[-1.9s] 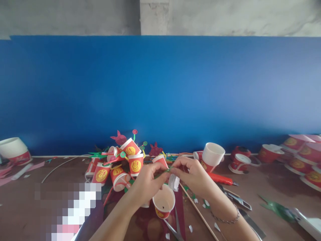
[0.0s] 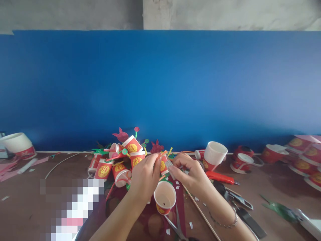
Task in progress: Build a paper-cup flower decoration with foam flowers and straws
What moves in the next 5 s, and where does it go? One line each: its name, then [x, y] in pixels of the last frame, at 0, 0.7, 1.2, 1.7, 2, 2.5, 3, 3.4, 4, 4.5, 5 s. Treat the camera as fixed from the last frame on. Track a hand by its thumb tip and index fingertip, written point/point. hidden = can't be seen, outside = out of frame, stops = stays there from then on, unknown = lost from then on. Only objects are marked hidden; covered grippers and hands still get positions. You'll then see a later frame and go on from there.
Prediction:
straw stem with foam pieces: [160, 161] [161, 160] [160, 159] [159, 160] [158, 159] [157, 160] [157, 161] [156, 163] [157, 165] [160, 178] [160, 177]
left hand: [159, 159]/[161, 155] [160, 160]/[162, 157] [158, 159]/[160, 157] [157, 158]/[159, 156] [160, 156]/[162, 157] [160, 156]/[161, 161] [161, 156]/[162, 158] [163, 158]/[164, 158] [163, 156]/[162, 161] [173, 171]/[163, 167] [177, 179]/[168, 171]
right hand: [170, 165]/[177, 175] [178, 154]/[169, 162] [174, 159]/[172, 171] [172, 167]/[176, 180] [171, 167]/[175, 178] [171, 167]/[179, 177] [172, 167]/[178, 173] [173, 167]/[178, 173] [172, 171]/[177, 175] [173, 180]/[169, 178] [166, 170]/[164, 175]

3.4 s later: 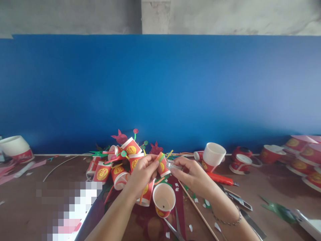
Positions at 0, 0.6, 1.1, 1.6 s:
clear tape roll: [173, 167] [171, 168] [168, 169] [166, 168]
straw stem with foam pieces: [155, 165] [156, 167] [159, 180] [159, 179]
left hand: [162, 160]/[162, 160] [162, 158]/[161, 163] [172, 173]/[162, 169] [176, 181]/[167, 173]
right hand: [172, 169]/[177, 175] [171, 173]/[176, 177] [172, 182]/[168, 180] [165, 172]/[163, 178]

